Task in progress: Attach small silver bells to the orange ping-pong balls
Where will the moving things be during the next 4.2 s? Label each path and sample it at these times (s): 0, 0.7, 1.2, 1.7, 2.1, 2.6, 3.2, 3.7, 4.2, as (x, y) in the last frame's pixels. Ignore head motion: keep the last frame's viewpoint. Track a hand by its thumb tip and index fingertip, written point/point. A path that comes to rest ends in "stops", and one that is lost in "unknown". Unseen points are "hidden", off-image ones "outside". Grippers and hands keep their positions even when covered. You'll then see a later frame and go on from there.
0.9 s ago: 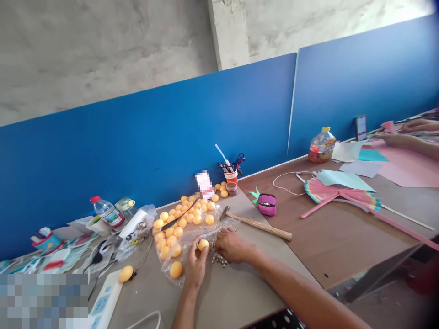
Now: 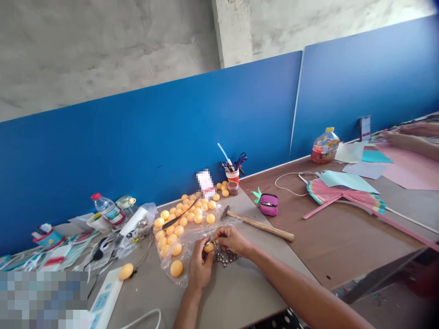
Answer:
right hand: (216, 243)/(215, 242) (218, 246)/(215, 246) (220, 247)/(217, 247) (219, 248)/(217, 246) (227, 222)/(227, 223) (246, 219)/(243, 219) (239, 218)/(240, 220) (241, 224)/(238, 223) (242, 222)/(239, 218)

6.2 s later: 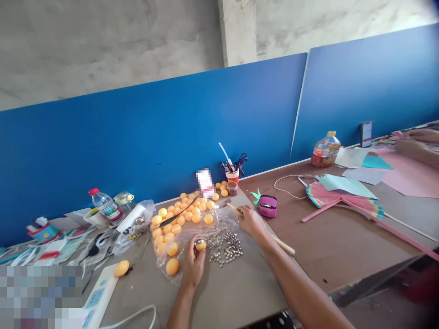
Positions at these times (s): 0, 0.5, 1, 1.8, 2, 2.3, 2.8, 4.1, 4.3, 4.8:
wooden-handled hammer: (255, 224) (260, 228) stops
small silver bell: hidden hidden hidden hidden hidden hidden (216, 237) (210, 243) stops
right hand: (240, 216)/(236, 212) (245, 218)/(242, 218) (238, 218)/(235, 216) (223, 243)/(221, 243) (221, 248)/(219, 245) (222, 242)/(221, 246) (221, 238)/(216, 239) (214, 247)/(211, 247) stops

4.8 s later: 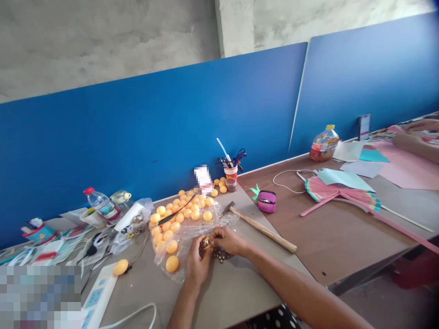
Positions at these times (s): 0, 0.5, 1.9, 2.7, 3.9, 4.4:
left hand: (208, 247)/(206, 237) (208, 246)/(206, 236) (207, 246)/(206, 236) (204, 242)/(204, 237) stops

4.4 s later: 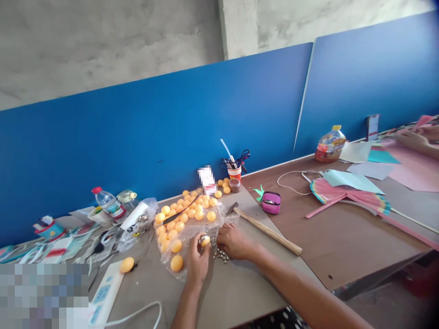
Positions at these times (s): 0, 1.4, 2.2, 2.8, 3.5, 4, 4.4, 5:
orange ping-pong ball with silver bells: (205, 240) (210, 244) (211, 246) (214, 247) (215, 247) (206, 242) stops
wooden-handled hammer: (264, 228) (264, 228) (264, 228) (264, 228) (264, 228) (264, 228) (264, 227) (251, 221)
left hand: (207, 242)/(204, 234) (211, 246)/(211, 235) (212, 247)/(213, 237) (214, 248)/(216, 239) (213, 249)/(216, 239) (207, 243)/(205, 233) (207, 243)/(206, 232) (207, 243)/(202, 233)
right hand: (222, 246)/(220, 249) (218, 242)/(214, 242) (219, 243)/(215, 245) (221, 245)/(218, 246) (221, 244)/(219, 245) (236, 211)/(235, 212) (250, 217)/(248, 217) (237, 211)/(239, 220)

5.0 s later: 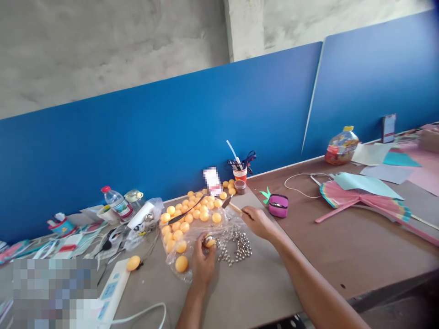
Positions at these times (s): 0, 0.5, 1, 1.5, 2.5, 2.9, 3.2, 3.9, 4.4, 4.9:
wooden-handled hammer: (257, 223) (248, 237) (248, 236) (248, 237) (248, 229) (272, 227) (273, 230) stops
right hand: (243, 213)/(244, 221) (232, 236)/(236, 242) (231, 234)/(233, 239) (231, 235)/(234, 240) (233, 224)/(233, 228) (251, 213)/(251, 214) (254, 215)/(254, 216) (231, 248)/(226, 253) (226, 250)/(226, 252) (225, 236)/(224, 236)

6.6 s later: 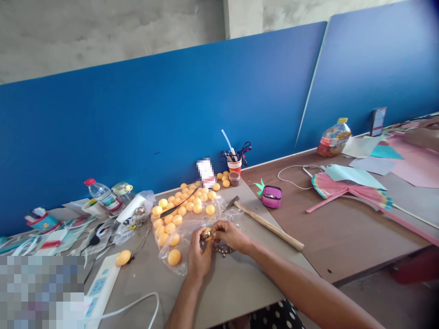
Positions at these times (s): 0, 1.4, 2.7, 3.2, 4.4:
wooden-handled hammer: (265, 223) (265, 223) (246, 222) (241, 231) (267, 219)
right hand: (215, 237)/(213, 237) (212, 235)/(214, 233) (233, 216)/(227, 218) (227, 228)/(222, 234) (245, 206)/(244, 205)

